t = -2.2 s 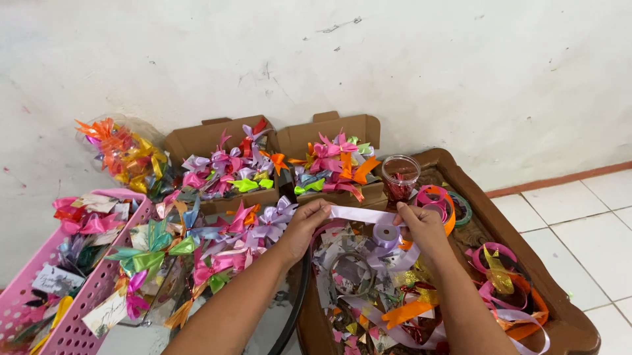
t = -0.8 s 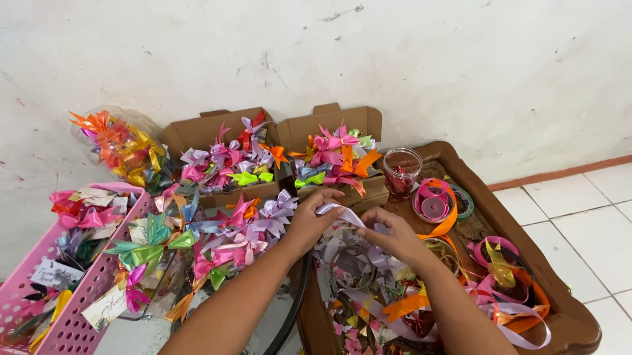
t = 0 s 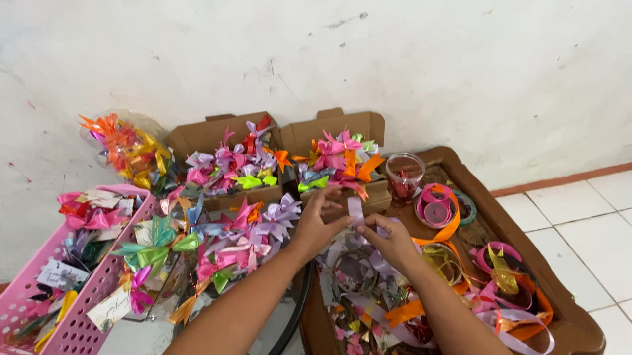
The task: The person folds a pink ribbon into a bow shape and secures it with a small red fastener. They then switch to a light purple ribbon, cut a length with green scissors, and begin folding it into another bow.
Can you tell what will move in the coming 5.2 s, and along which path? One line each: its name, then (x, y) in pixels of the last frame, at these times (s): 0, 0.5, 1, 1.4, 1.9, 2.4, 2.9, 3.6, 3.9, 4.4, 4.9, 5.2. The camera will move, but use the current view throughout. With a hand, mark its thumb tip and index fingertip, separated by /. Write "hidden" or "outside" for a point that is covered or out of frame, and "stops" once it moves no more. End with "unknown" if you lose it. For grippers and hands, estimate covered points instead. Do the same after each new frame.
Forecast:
light purple satin ribbon: (355, 211) (355, 224) (347, 222) (351, 221) (355, 224) (359, 223) (357, 222) (357, 221) (355, 223) stops
left hand: (353, 216)/(340, 187) (353, 218)/(354, 214) (347, 219)/(350, 213) (352, 223)/(351, 215) (355, 225)/(354, 219) (353, 225)/(352, 221) (353, 221)/(354, 218) (354, 224)/(352, 211) (351, 224)/(353, 208) (352, 223)/(355, 216) (352, 222)/(354, 221) (352, 214)/(355, 227)
right hand: (358, 232)/(358, 231) (348, 238)/(350, 235) (345, 238)/(347, 234) (350, 230)/(352, 223) (353, 228)/(353, 222) stops

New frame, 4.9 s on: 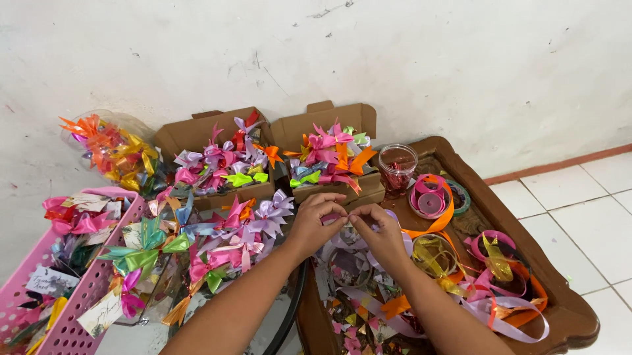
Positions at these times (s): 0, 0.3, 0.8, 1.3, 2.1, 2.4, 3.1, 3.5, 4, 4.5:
sheer gold ribbon: (433, 254) (433, 254) (433, 254) (433, 254) (433, 254) (433, 254) (419, 256) (405, 224) (413, 227) (413, 227)
right hand: (349, 218)/(349, 216) (349, 220)/(347, 218) (349, 224)/(346, 222) (356, 216)/(352, 212) (364, 216)/(365, 208) (393, 219)/(395, 214) (405, 222)/(412, 229) (392, 235)/(393, 233) (388, 280)/(383, 258) (395, 270)/(378, 241)

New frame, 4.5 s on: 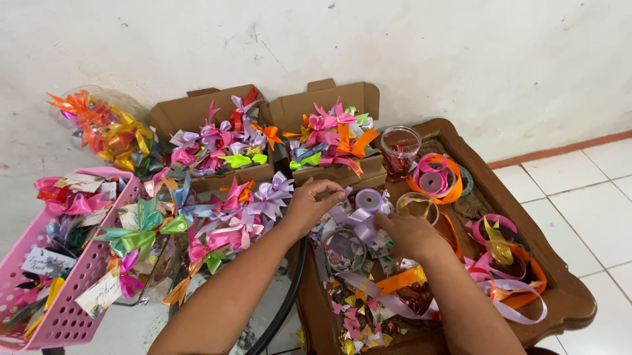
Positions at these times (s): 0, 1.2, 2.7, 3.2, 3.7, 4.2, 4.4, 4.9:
light purple satin ribbon: (347, 193) (355, 199) (354, 201) (346, 190) (337, 193) (334, 195) (334, 192) (323, 179)
green-handled scissors: hidden (377, 185) (359, 183) (376, 185) (356, 205) (359, 208) (367, 200) (389, 188)
left hand: (346, 191)/(345, 192) (350, 196)/(350, 197) (353, 203)/(352, 202) (342, 188)/(346, 185) (329, 177)/(335, 179) (364, 197)/(362, 215) (330, 179)/(340, 196) (287, 157)/(307, 152)
right hand: (395, 253)/(379, 224) (399, 187)/(393, 183) (363, 197)/(372, 187) (362, 194)/(379, 182) (340, 221)/(352, 197) (334, 220)/(347, 198) (347, 214)/(361, 193) (374, 198)/(385, 181)

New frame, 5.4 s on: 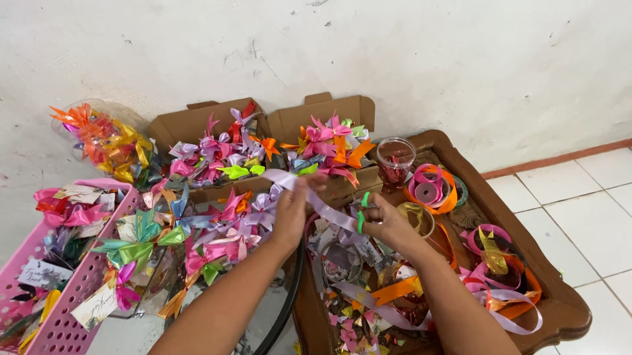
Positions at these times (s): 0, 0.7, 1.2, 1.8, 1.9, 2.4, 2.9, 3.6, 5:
light purple satin ribbon: (314, 200) (309, 199) (313, 212) (312, 213) (312, 213) (312, 214) (326, 197) (326, 201) (341, 196)
green-handled scissors: (362, 213) (358, 219) (376, 226) stops
sheer gold ribbon: (415, 219) (415, 219) (415, 219) (415, 219) (415, 219) (403, 225) (370, 230) (359, 195) (343, 211)
left hand: (299, 177)/(324, 176) (290, 175)/(308, 171) (304, 180)/(314, 175) (300, 175)/(316, 173) (301, 176)/(317, 173) (304, 176)/(319, 173) (334, 194)/(347, 190) (340, 199)/(347, 209) (341, 199)/(347, 194)
right hand: (355, 227)/(358, 210) (366, 227)/(370, 214) (385, 239)/(389, 214) (429, 208)/(430, 204) (432, 206)/(429, 205) (407, 220)/(399, 209) (378, 212)/(378, 211) (373, 200)/(374, 192) (346, 209)/(349, 214)

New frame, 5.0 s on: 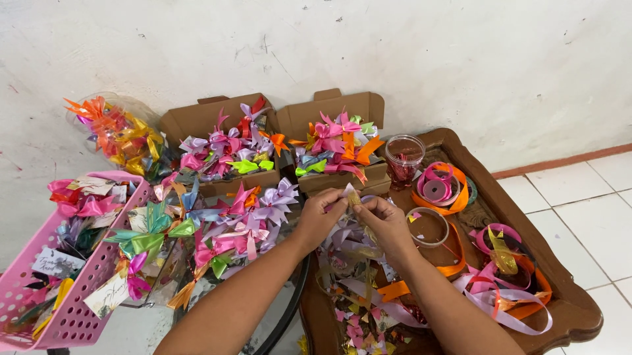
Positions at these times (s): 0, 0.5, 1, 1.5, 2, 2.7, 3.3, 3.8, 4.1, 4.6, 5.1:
light purple satin ribbon: (349, 193) (348, 195) (342, 197) (339, 213) (333, 202) (334, 195) (331, 186) (325, 167) (338, 180) (333, 175) (332, 176)
sheer gold ribbon: (357, 205) (352, 202) (347, 204) (342, 208) (330, 199) (328, 198) (330, 190) (349, 188) (347, 199) (344, 252) (351, 216)
left hand: (349, 197)/(355, 191) (351, 195)/(354, 194) (341, 187)/(345, 187) (324, 173)/(331, 173) (310, 166)/(316, 164) (306, 165)/(312, 159) (290, 160)/(294, 157) (316, 167)/(308, 151) (347, 201)/(315, 156) (354, 217)/(354, 208) (347, 204)/(347, 206)
right hand: (354, 207)/(356, 211) (349, 211)/(352, 213) (350, 218)/(353, 214) (345, 237)/(350, 234) (342, 225)/(340, 232) (342, 229)/(337, 231) (361, 219)/(353, 186) (369, 206)/(367, 206) (363, 214)/(362, 213) (361, 216)/(362, 219) (367, 211)/(364, 213)

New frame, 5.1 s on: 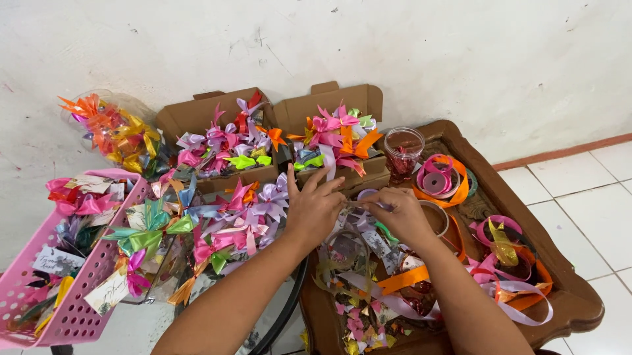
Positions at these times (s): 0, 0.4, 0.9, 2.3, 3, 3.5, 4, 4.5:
green-handled scissors: (385, 232) (385, 232) (385, 232) (385, 232) (384, 225) (396, 209) (391, 230) (386, 227)
sheer gold ribbon: (350, 209) (352, 204) (347, 252) (336, 236) (332, 241) (331, 240) (331, 239) (334, 244)
left hand: (345, 197)/(345, 200) (343, 200)/(343, 200) (362, 215)/(361, 191) (348, 203)/(350, 202) (345, 195)/(346, 193) (343, 192)/(342, 189) (340, 188)/(341, 188) (352, 201)/(350, 200)
right hand: (366, 204)/(363, 206) (366, 204)/(365, 199) (358, 209)/(358, 207) (384, 203)/(390, 200) (392, 228)/(393, 215) (408, 219)/(410, 205) (398, 242)/(401, 241) (381, 243)/(385, 244)

